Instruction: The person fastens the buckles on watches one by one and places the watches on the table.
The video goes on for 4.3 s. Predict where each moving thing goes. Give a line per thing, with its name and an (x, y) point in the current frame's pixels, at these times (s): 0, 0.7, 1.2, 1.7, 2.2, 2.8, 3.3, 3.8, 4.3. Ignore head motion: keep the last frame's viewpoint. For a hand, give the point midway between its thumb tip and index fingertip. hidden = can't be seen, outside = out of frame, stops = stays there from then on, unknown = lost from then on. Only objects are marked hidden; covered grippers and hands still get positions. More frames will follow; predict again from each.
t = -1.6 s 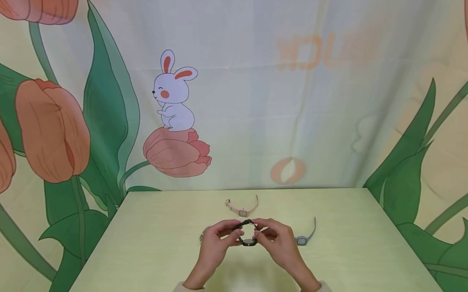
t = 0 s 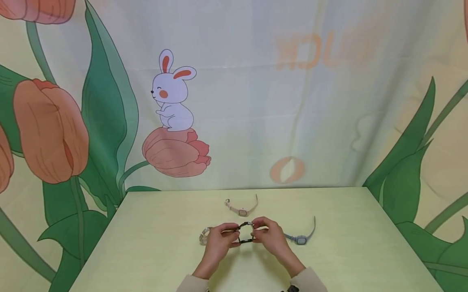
left hand: (234, 219) (232, 222) (233, 223) (233, 222) (230, 222) (241, 217) (254, 217) (268, 219) (276, 221)
right hand: (245, 218) (243, 221) (244, 223) (245, 222) (249, 221) (255, 219) (271, 220) (292, 219) (298, 222)

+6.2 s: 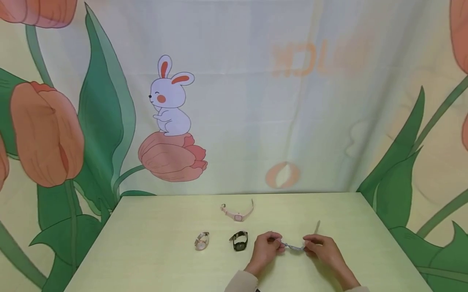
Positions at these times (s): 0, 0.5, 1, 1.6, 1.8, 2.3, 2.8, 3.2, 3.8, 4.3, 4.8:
blue wristwatch: (295, 248) (294, 248) (290, 243) (283, 245) (281, 246) (271, 247) (262, 246) (257, 240) (254, 236) (252, 232) (252, 231)
left hand: (271, 229) (261, 219) (260, 216) (258, 212) (256, 212) (247, 209) (238, 208) (234, 207) (232, 207) (233, 209) (237, 212)
right hand: (292, 231) (298, 217) (294, 214) (280, 216) (277, 216) (271, 213) (263, 212) (258, 209) (255, 208) (250, 213) (248, 215)

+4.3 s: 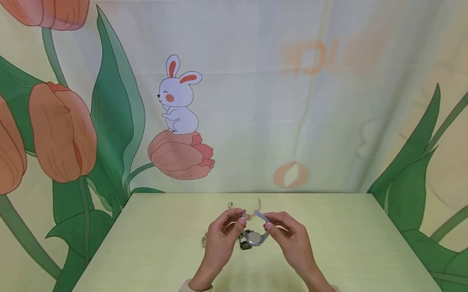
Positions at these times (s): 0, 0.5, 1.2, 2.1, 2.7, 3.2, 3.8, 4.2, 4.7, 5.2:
left hand: (239, 208) (243, 211) (247, 215) (247, 215) (241, 211) (247, 216) (244, 215) (247, 218) stops
right hand: (256, 212) (254, 214) (252, 217) (249, 219) (252, 219) stops

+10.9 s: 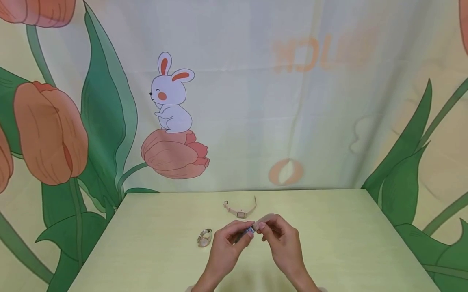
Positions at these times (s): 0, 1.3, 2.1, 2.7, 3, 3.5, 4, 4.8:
right hand: (251, 215) (249, 218) (248, 220) stops

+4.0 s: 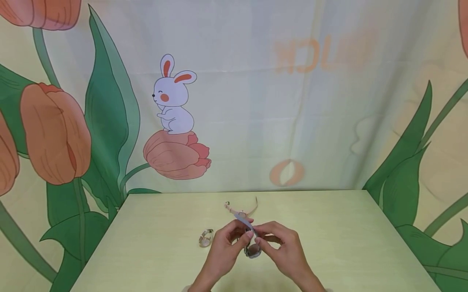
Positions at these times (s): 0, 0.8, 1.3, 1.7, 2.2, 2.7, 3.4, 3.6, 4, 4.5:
right hand: (247, 224) (248, 223) (249, 219) (246, 214) (248, 214) (251, 215) (252, 218) (250, 220) (248, 220) (248, 217)

